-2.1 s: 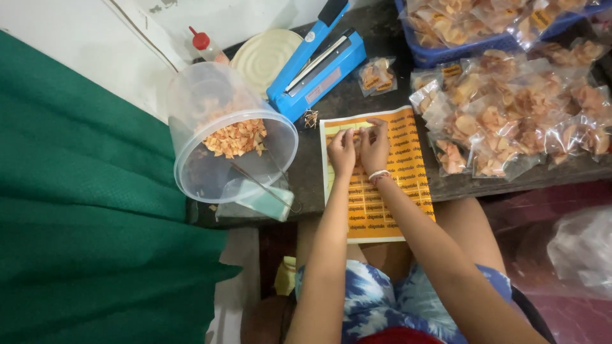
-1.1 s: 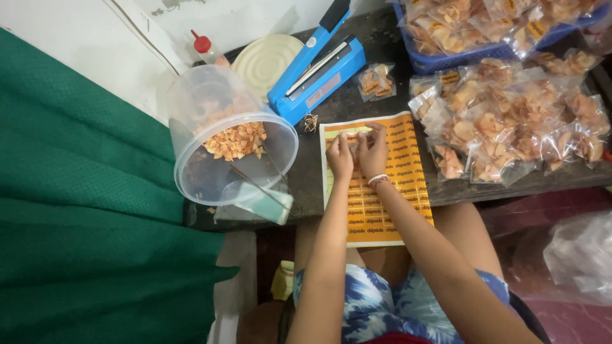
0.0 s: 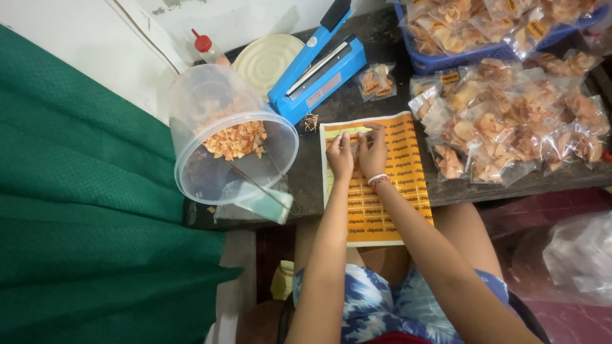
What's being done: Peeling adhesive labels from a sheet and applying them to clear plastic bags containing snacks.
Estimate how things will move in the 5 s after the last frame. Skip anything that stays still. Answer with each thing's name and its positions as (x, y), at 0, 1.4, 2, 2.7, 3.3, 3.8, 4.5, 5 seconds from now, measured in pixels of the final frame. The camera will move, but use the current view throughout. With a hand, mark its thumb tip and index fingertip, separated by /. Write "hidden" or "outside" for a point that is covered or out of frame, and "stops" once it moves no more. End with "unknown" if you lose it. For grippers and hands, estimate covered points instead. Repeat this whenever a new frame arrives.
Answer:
small clear bag of chips: (356, 155) (356, 153) (356, 152) (354, 150) (365, 98) stops
left hand: (347, 135)/(352, 140) (350, 132)/(357, 137) (345, 132)/(353, 138) (329, 134)/(331, 132) (334, 130)/(339, 132) (346, 131)/(351, 138) stops
right hand: (361, 133)/(366, 127) (361, 133)/(365, 125) (366, 132)/(363, 124) (371, 137)/(364, 136) (359, 130)/(378, 102) (364, 136)/(360, 130) (374, 158)/(371, 146) (371, 164)/(377, 151)

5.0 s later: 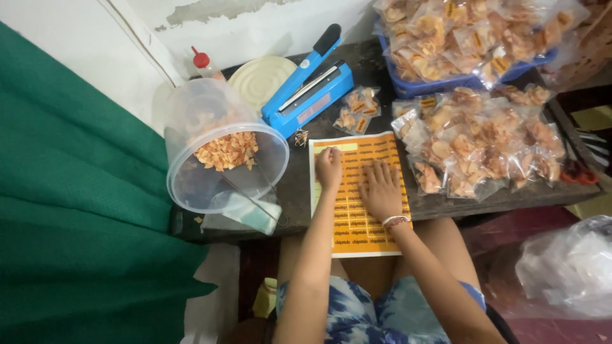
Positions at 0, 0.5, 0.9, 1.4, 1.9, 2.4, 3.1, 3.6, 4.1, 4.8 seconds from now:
left hand: (337, 149)/(341, 157) (360, 168)/(353, 153) (359, 170)/(349, 152) (360, 173)/(349, 153) (356, 172)/(343, 154) (383, 160)/(403, 158) (382, 154)/(385, 148) (380, 153)/(381, 146) (383, 147)/(384, 146) (393, 143)/(396, 142)
right hand: (357, 181)/(363, 170) (359, 180)/(366, 167) (368, 171)/(373, 152) (391, 176)/(399, 151) (389, 187)/(398, 167) (395, 182)/(399, 169) (391, 202)/(401, 190) (395, 196)/(399, 188) (397, 190)/(401, 184) (393, 185)/(394, 186)

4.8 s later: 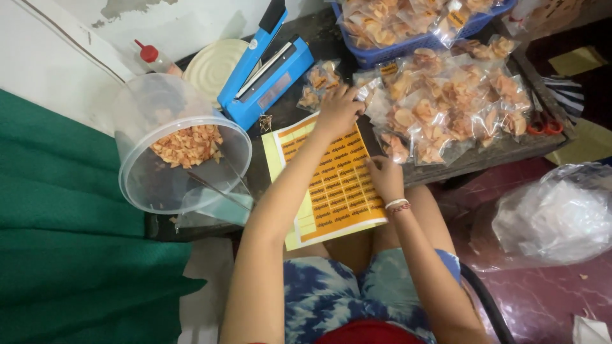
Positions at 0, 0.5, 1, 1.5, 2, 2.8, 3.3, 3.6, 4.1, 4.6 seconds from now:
left hand: (357, 117)/(359, 116) (358, 146)/(355, 129) (361, 146)/(357, 129) (360, 148)/(353, 123) (362, 150)/(353, 119) (358, 151)/(350, 116) (350, 152)/(350, 116) (354, 155)/(350, 119) (352, 151)/(360, 128) (354, 151)/(362, 134)
right hand: (361, 161)/(363, 161) (363, 162)/(363, 164) (368, 162)/(372, 151) (368, 170)/(364, 151) (368, 172)/(366, 151) (369, 167)/(369, 160) (365, 164)/(357, 138) (363, 163)/(361, 140) stops

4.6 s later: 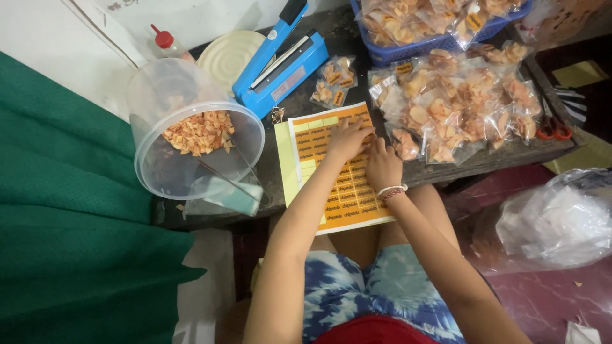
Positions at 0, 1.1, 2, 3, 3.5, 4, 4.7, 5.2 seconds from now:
left hand: (365, 146)/(374, 130) (362, 146)/(375, 121) (359, 146)/(367, 112) (337, 140)/(327, 124) (335, 141)/(319, 119) (336, 140)/(323, 126) (336, 135)/(331, 119) (323, 131)/(313, 116)
right hand: (372, 157)/(375, 137) (375, 158)/(375, 137) (372, 157)/(375, 137) (374, 159)/(374, 138) (373, 158)/(372, 138) (363, 143)/(363, 120) (340, 133)/(347, 113) (340, 131)/(347, 113)

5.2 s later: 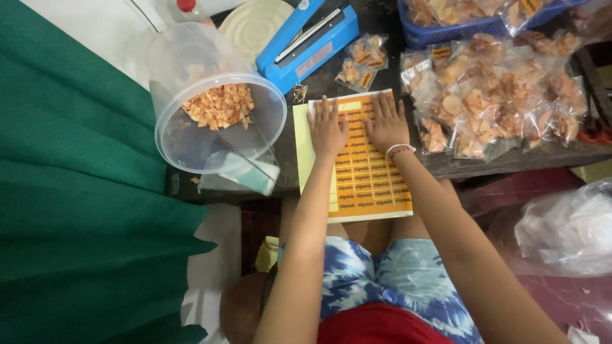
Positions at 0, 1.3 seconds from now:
left hand: (347, 116)/(337, 99) (323, 130)/(307, 111)
right hand: (364, 117)/(374, 98) (331, 118)/(328, 111)

